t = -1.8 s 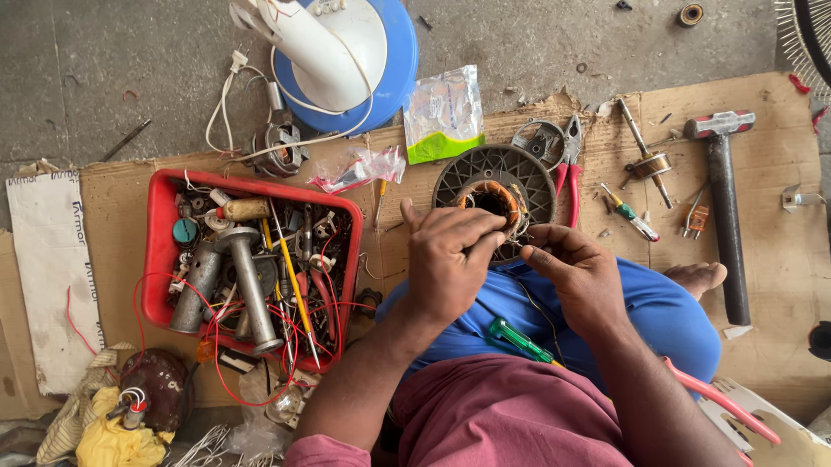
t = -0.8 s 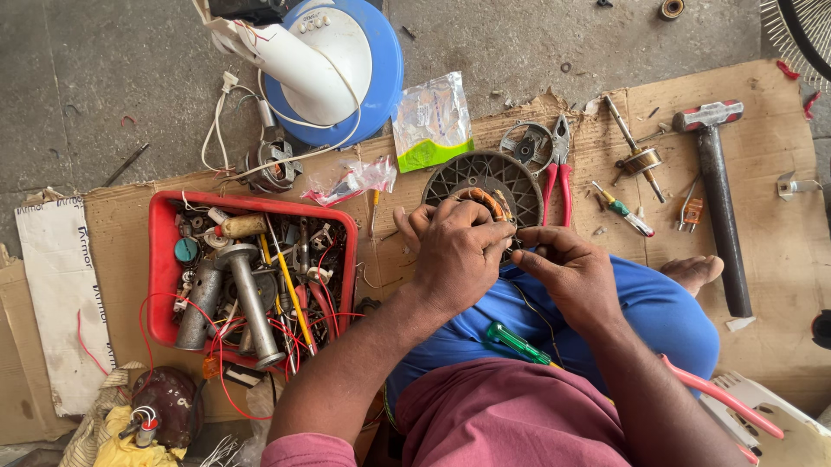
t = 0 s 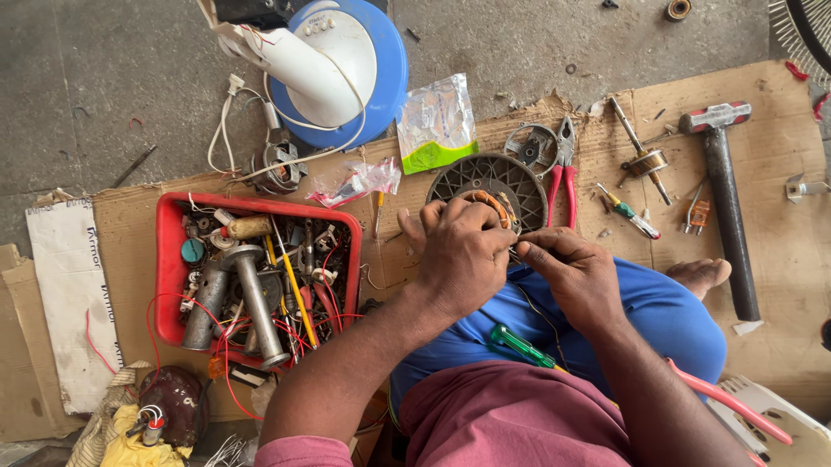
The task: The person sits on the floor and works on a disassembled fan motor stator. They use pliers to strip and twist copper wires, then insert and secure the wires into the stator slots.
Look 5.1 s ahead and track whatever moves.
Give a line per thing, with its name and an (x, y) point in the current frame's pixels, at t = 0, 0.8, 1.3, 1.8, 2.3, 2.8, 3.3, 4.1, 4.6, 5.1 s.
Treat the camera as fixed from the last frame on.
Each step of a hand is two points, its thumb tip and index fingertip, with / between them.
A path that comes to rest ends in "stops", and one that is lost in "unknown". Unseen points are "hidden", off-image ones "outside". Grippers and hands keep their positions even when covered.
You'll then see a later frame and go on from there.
right hand: (525, 250)/(522, 244) (525, 250)/(520, 245) (536, 251)/(533, 238) (522, 253)/(529, 238) (525, 247)/(527, 238) (553, 238)/(534, 241) (521, 255)/(529, 232) (542, 253)/(543, 233) (532, 251)/(537, 244) (529, 258)/(538, 237)

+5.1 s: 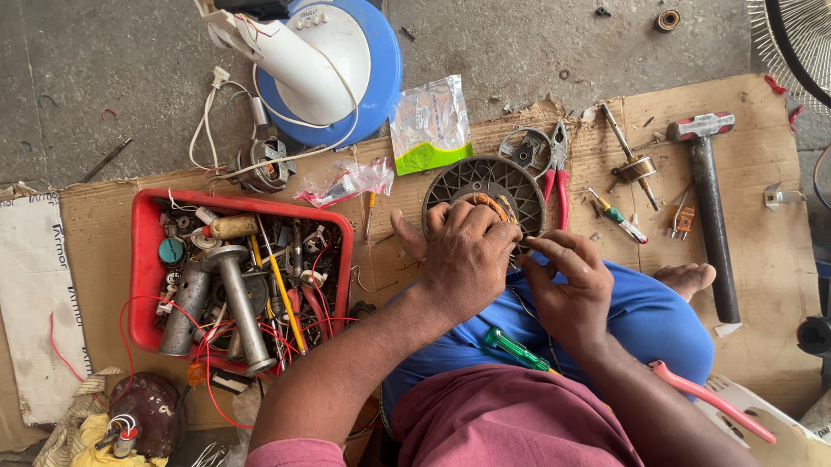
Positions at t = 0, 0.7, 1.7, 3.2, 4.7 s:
left hand: (514, 246)/(516, 234) (513, 245)/(514, 237) (515, 245)/(516, 237) (515, 242)/(516, 237) (452, 299)/(452, 289)
right hand: (522, 261)/(531, 241) (544, 255)/(527, 247) (523, 265)/(531, 242) (532, 240)/(523, 242) (535, 284)/(533, 265)

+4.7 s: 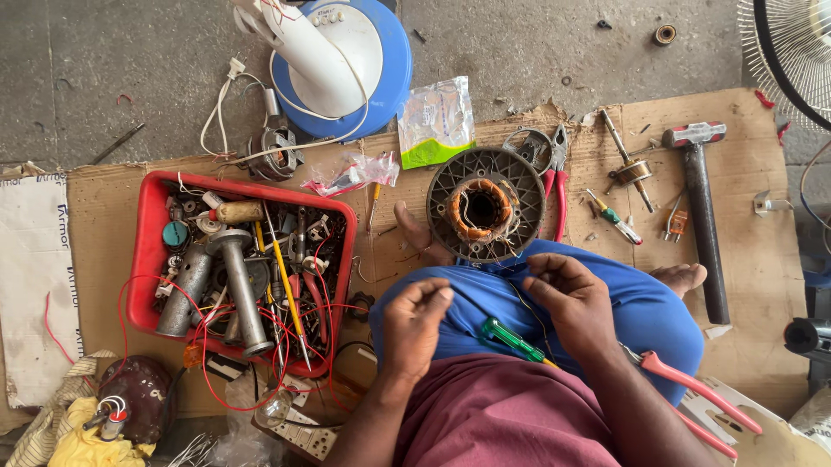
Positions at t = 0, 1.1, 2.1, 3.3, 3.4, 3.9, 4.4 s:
pink-handled combination pliers: (660, 370) (660, 370) (660, 370) (660, 370) (660, 370) (633, 372) (715, 362)
thin stator lead wire: (523, 300) (524, 301) (545, 289) (537, 295) (540, 295) (535, 300) (520, 294)
left hand: (449, 294)/(449, 284) (450, 306)/(452, 300) (532, 267)/(539, 262) (523, 268)/(528, 264) (528, 273)/(538, 266) (521, 274)/(532, 273) (472, 261)/(481, 267)
right hand: (531, 282)/(530, 264) (532, 279)/(537, 265) (563, 277)/(554, 278) (660, 341)/(673, 339) (693, 371)/(720, 368) (670, 411)/(669, 412) (734, 433)/(710, 389)

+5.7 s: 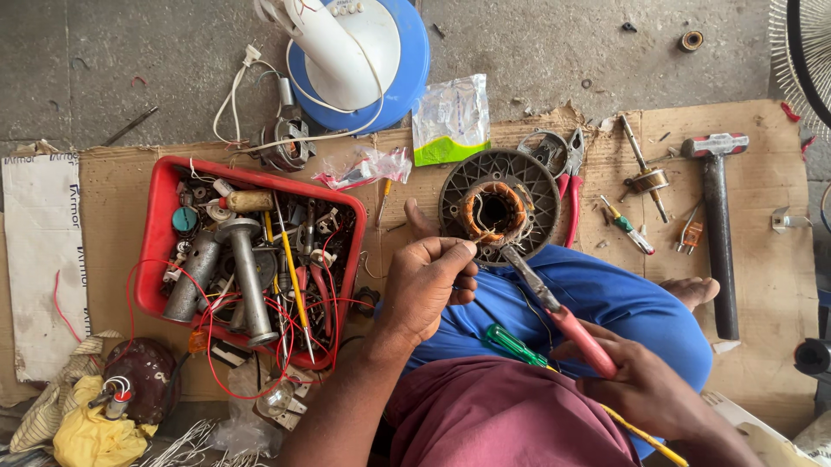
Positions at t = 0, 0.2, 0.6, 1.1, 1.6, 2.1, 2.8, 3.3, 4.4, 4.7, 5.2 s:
pink-handled combination pliers: (561, 315) (544, 308) (535, 303) (531, 304) (528, 306) (525, 313) (525, 314) (527, 309) (520, 305) (523, 301) (647, 367)
thin stator lead wire: (487, 241) (483, 241) (483, 245) (484, 248) (484, 249) (484, 251) (484, 253) (484, 253) (486, 260) (488, 259) (525, 302)
left hand: (469, 244)/(474, 255) (470, 246)/(476, 255) (472, 248)/(478, 254) (472, 249)/(475, 260) (474, 250)/(476, 258) (478, 253)/(478, 260) (476, 256)/(481, 255) (477, 254)/(479, 246) (482, 265)/(485, 262) (481, 270)/(485, 265) (450, 262)/(440, 252)
right hand: (573, 389)/(555, 351) (562, 385)/(537, 348) (553, 385)/(527, 345) (551, 386)/(522, 349) (540, 379)/(536, 367) (550, 393)/(541, 388) (553, 400)/(540, 392) (547, 385)/(545, 382) (563, 401)/(532, 384) (547, 385)/(538, 379) (683, 444)/(661, 392)

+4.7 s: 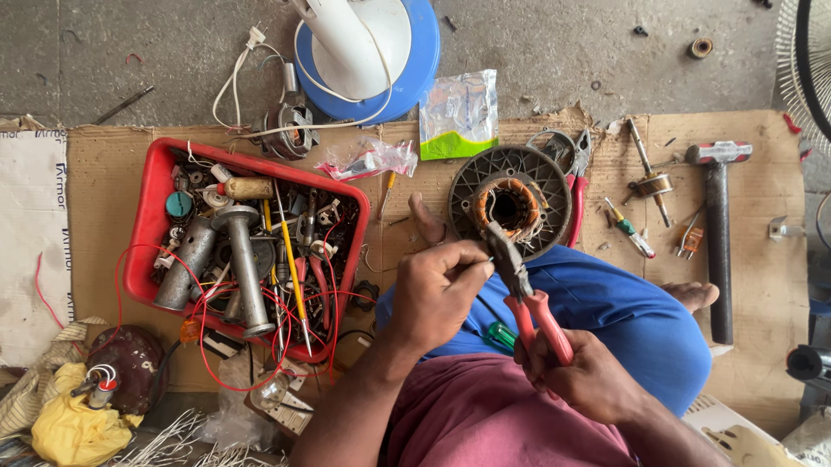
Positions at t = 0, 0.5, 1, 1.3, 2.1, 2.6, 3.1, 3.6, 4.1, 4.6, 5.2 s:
pink-handled combination pliers: (525, 300) (640, 369) (651, 374) (694, 385) (694, 385) (694, 385) (694, 385) (694, 385) (694, 385) (694, 385) (665, 383)
thin stator lead wire: (492, 257) (528, 300) (525, 293) (524, 292) (531, 301) (531, 288) (532, 297) stops
left hand: (486, 267)/(489, 262) (454, 258)/(444, 248) (502, 277)/(497, 270) (506, 290)/(494, 282) (496, 290)/(490, 281) (523, 282)/(527, 271) (520, 277)/(530, 273) (519, 278)/(533, 276) (518, 278)/(533, 277) (516, 279)/(529, 273) (528, 287)/(531, 274)
right hand: (544, 384)/(536, 378) (673, 445)/(652, 394) (684, 410)/(690, 390) (556, 283)/(549, 279) (526, 282)/(521, 287) (530, 299)/(528, 292) (527, 258)/(519, 263) (529, 254)/(522, 264) (528, 252)/(521, 261) (524, 249)/(515, 256) (683, 419)/(707, 436)

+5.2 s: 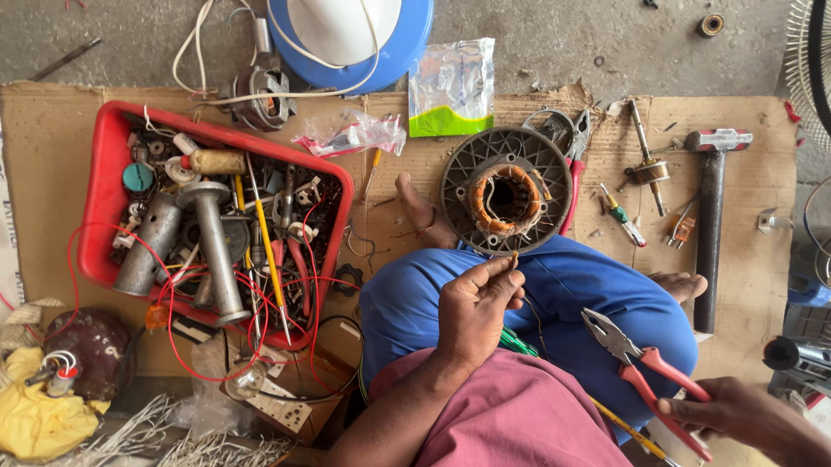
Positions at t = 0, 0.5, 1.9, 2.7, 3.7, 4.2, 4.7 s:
pink-handled combination pliers: (641, 366) (741, 362) (591, 311) (590, 325) (589, 330) (582, 327) (599, 332)
left hand: (517, 274)/(520, 260) (510, 270)/(518, 260) (519, 273)/(528, 274) (522, 279)/(526, 272) (515, 283)/(522, 279) (515, 281)/(520, 280) (516, 283)/(525, 284)
right hand: (657, 399)/(676, 414) (706, 425)/(681, 393) (640, 367)/(603, 348) (634, 379)/(602, 366) (633, 388)/(593, 347) (626, 389)/(587, 372) (652, 397)/(612, 359)

